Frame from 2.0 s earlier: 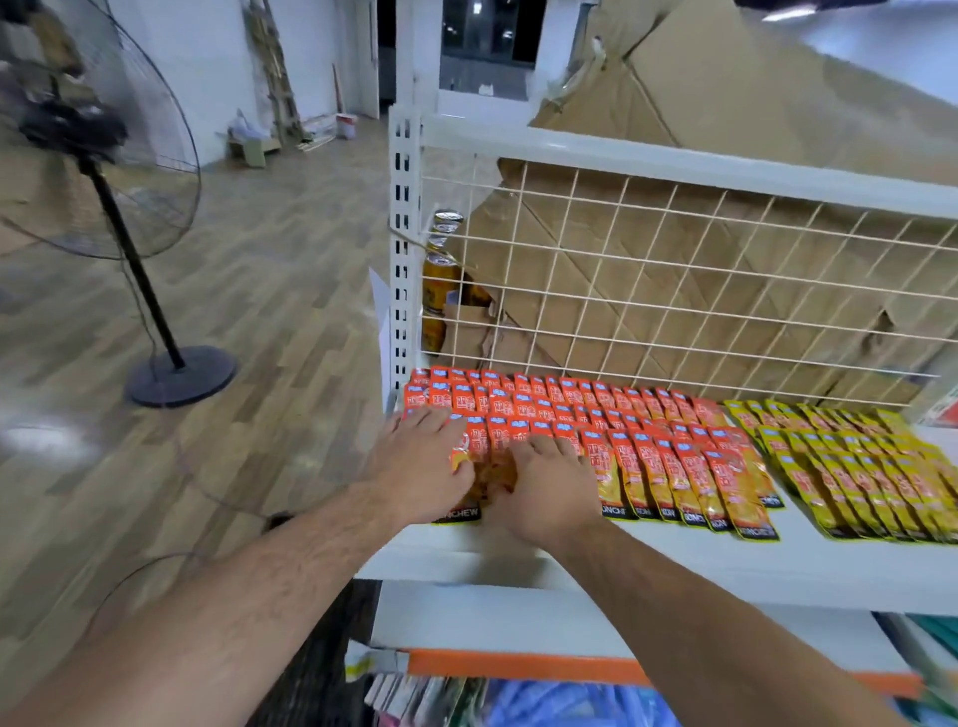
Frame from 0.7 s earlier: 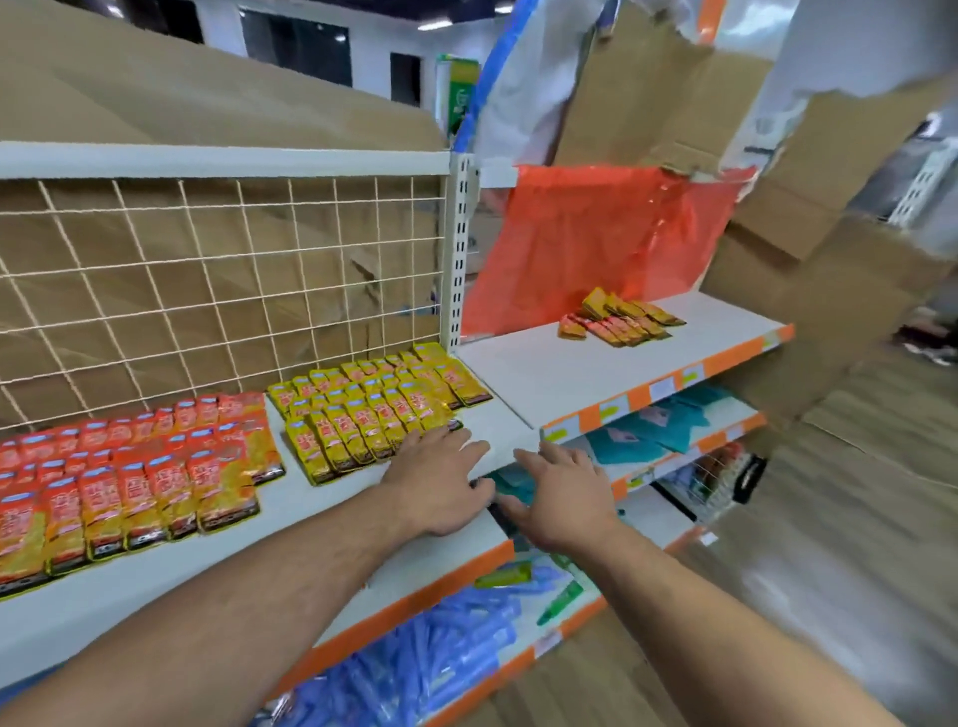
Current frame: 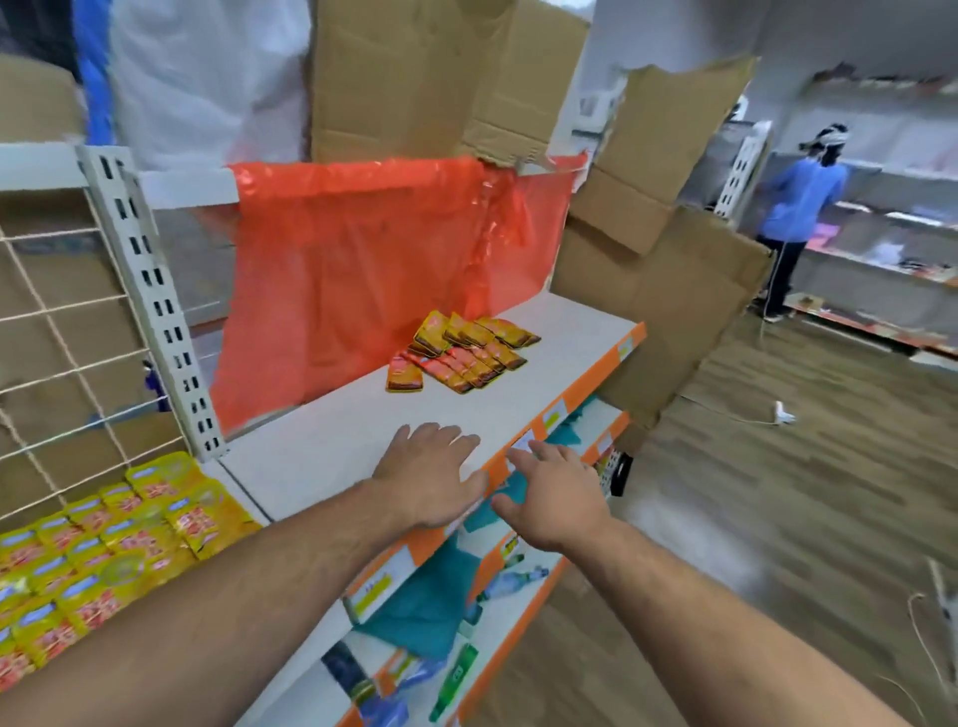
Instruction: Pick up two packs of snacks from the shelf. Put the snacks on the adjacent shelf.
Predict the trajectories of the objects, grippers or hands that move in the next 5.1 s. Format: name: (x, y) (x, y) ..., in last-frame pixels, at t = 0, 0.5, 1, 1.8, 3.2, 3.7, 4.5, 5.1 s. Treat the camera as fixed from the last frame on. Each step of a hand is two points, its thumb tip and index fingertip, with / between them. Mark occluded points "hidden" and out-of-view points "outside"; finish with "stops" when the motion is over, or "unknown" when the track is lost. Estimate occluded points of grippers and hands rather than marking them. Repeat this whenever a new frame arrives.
yellow snack pack: hidden (467, 332) (467, 332) (467, 327) (475, 360) (454, 400) (314, 573) (193, 579)
yellow snack pack: hidden (503, 332) (503, 332) (497, 324) (506, 339) (484, 374) (357, 504) (241, 506)
left hand: (483, 470)/(475, 431) (557, 392)/(536, 371) (543, 346)/(524, 333) (506, 332)/(491, 332) (495, 355)/(501, 346) (481, 395)/(490, 389) (338, 587)/(344, 588) (174, 582)/(182, 585)
right hand: (490, 491)/(506, 442) (572, 402)/(569, 369) (556, 357)/(550, 334) (512, 329)/(519, 334) (522, 339)/(531, 332) (509, 373)/(520, 357) (394, 499)/(416, 470) (269, 508)/(294, 473)

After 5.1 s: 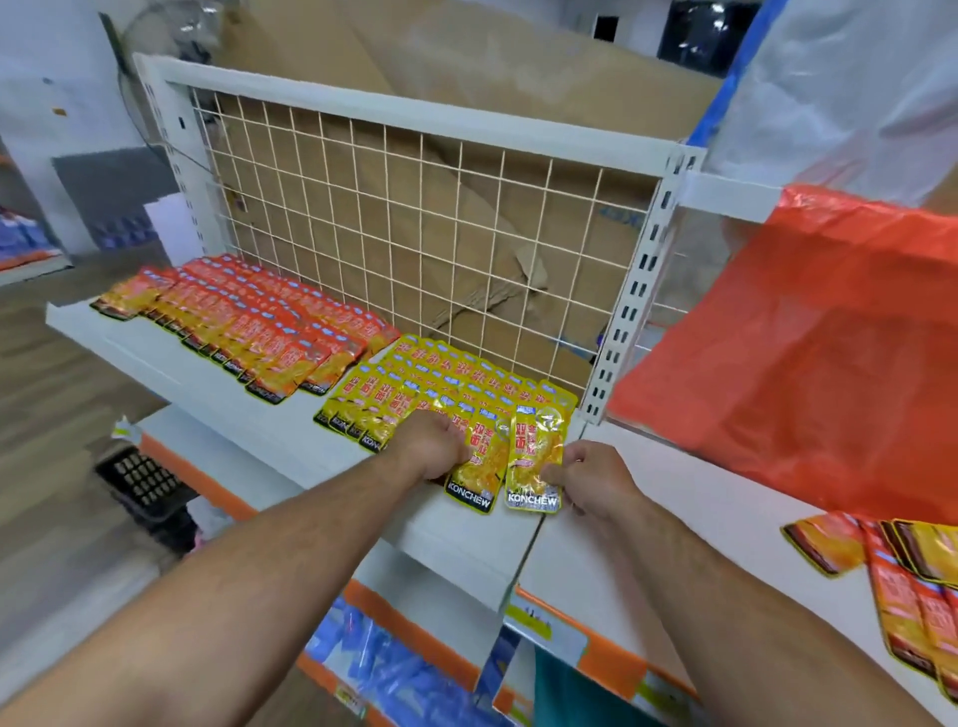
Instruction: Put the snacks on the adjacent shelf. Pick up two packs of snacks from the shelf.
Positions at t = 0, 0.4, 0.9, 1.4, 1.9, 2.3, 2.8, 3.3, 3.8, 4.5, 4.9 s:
yellow snack pack: (534, 457) (537, 461) (537, 467) (514, 477) (514, 470) (512, 472) (505, 464) stops
left hand: (463, 447)/(457, 449) (460, 454)/(446, 453) (461, 446)/(455, 442) (466, 422)/(472, 401) (463, 419)/(473, 385) (474, 435)/(486, 398) (561, 513)/(584, 470) (798, 716)/(813, 637) outside outside outside
right hand: (539, 476)/(571, 473) (544, 481)/(570, 479) (539, 483)/(566, 484) (520, 490)/(532, 499) (518, 480)/(527, 487) (515, 481)/(532, 480) (560, 544)/(603, 498) outside/(870, 691) outside outside outside

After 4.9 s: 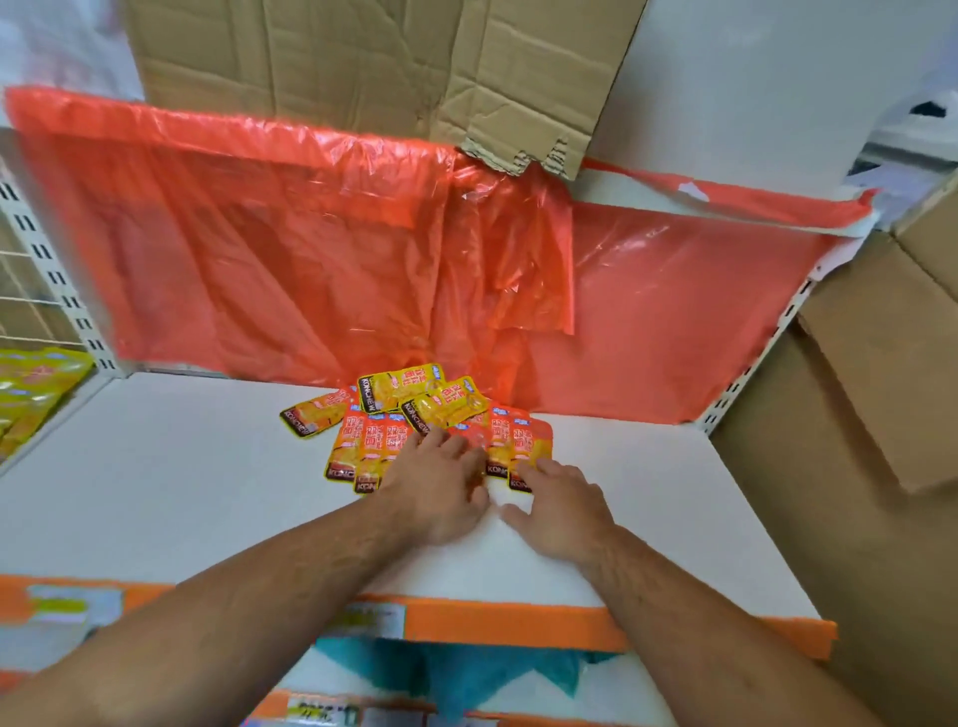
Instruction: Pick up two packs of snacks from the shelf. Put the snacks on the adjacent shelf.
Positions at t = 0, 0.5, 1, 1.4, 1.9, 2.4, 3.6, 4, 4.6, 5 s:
red and orange snack pack: hidden (487, 495) (482, 493) (473, 500) (371, 521) outside outside outside outside outside
red and orange snack pack: (530, 450) (520, 485) (525, 485) (522, 478) (440, 495) (24, 604) outside outside outside outside
left hand: (485, 486)/(481, 447) (474, 494)/(445, 486) (472, 507)/(461, 501) (438, 496)/(454, 497) (348, 553)/(341, 539) outside outside outside outside outside
right hand: (500, 503)/(516, 461) (517, 487)/(550, 477) (523, 509)/(541, 474) (545, 487)/(541, 489) (449, 519)/(455, 493) outside outside outside outside outside

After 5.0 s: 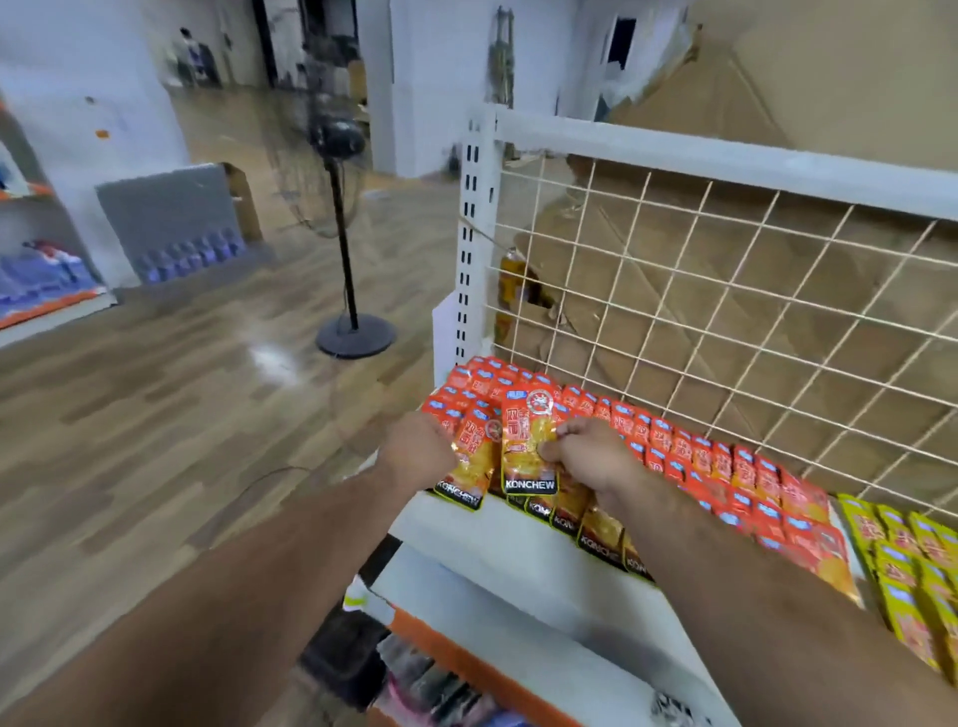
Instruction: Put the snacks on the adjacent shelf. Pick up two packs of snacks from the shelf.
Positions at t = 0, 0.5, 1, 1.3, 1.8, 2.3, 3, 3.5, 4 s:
red and orange snack pack: (470, 457) (460, 456) (451, 455) (447, 452) (446, 453) (448, 451) (437, 452) hidden hidden
red and orange snack pack: (530, 442) (515, 446) (500, 467) (496, 464) (492, 467) (492, 468) (478, 463) (478, 463) hidden
left hand: (451, 455)/(452, 452) (444, 452)/(433, 449) (451, 419)/(443, 402) (456, 418)/(462, 386) (459, 426)/(462, 397) (468, 430)/(476, 392) (689, 577)/(710, 518) outside outside
right hand: (542, 455)/(557, 445) (524, 461)/(534, 453) (509, 485)/(523, 479) (509, 479)/(510, 485) (512, 473)/(515, 478) (500, 461)/(527, 457) (686, 612)/(738, 550) outside outside

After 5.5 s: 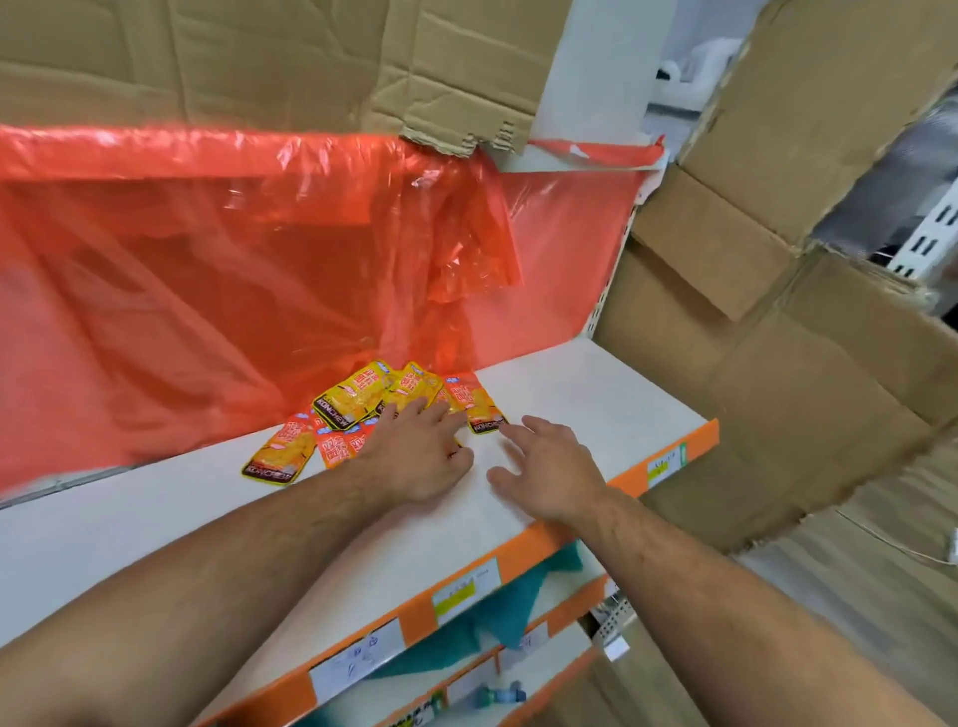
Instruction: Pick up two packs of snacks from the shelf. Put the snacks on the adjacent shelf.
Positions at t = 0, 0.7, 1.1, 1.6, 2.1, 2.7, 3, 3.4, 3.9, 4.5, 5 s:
yellow snack pack: (355, 394) (355, 394) (355, 394) (365, 387) (365, 382) (348, 412) (340, 456) (274, 642) outside hidden hidden
yellow snack pack: (407, 391) (407, 391) (407, 391) (402, 398) (403, 398) (395, 395) (379, 437) (313, 571) outside outside outside
left hand: (467, 448)/(466, 410) (454, 419)/(426, 395) (413, 421)/(378, 402) (367, 412)/(348, 387) (346, 394)/(344, 388) (338, 429)/(331, 422) (338, 480)/(326, 467) (244, 691)/(245, 683) outside unknown
right hand: (490, 468)/(501, 419) (485, 422)/(481, 406) (444, 430)/(436, 411) (409, 397)/(424, 395) (401, 405)/(433, 374) (403, 392)/(415, 389) (396, 441)/(418, 427) (333, 583)/(362, 542) outside outside outside

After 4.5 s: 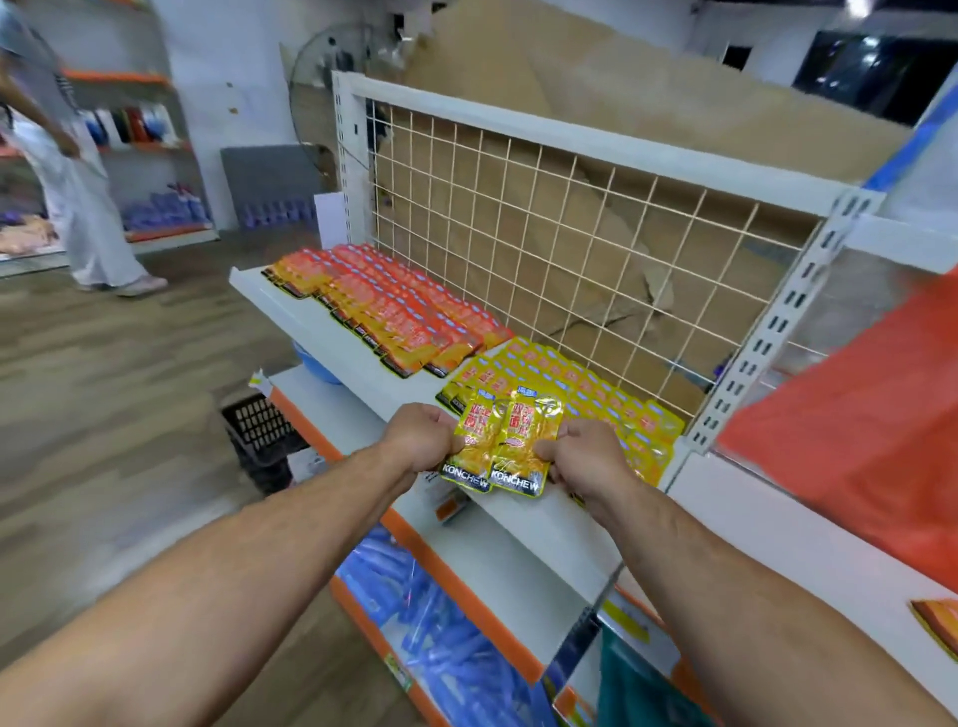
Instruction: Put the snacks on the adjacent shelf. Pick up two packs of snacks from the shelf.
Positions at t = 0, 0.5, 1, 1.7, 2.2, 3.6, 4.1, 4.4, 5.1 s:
yellow snack pack: (474, 441) (454, 379) (433, 373) (419, 371) (406, 362) (421, 387) hidden hidden hidden
yellow snack pack: (525, 444) (494, 370) (466, 369) (436, 375) (431, 379) (437, 398) hidden hidden hidden
left hand: (460, 449)/(456, 440) (440, 382)/(436, 385) (436, 390)/(427, 382) (436, 380)/(445, 367) (429, 368)/(444, 356) (732, 655)/(755, 593) outside outside outside
right hand: (533, 451)/(563, 450) (505, 391)/(527, 388) (499, 404)/(513, 402) (475, 417)/(484, 409) (465, 411)/(468, 416) (761, 705)/(839, 671) outside outside outside

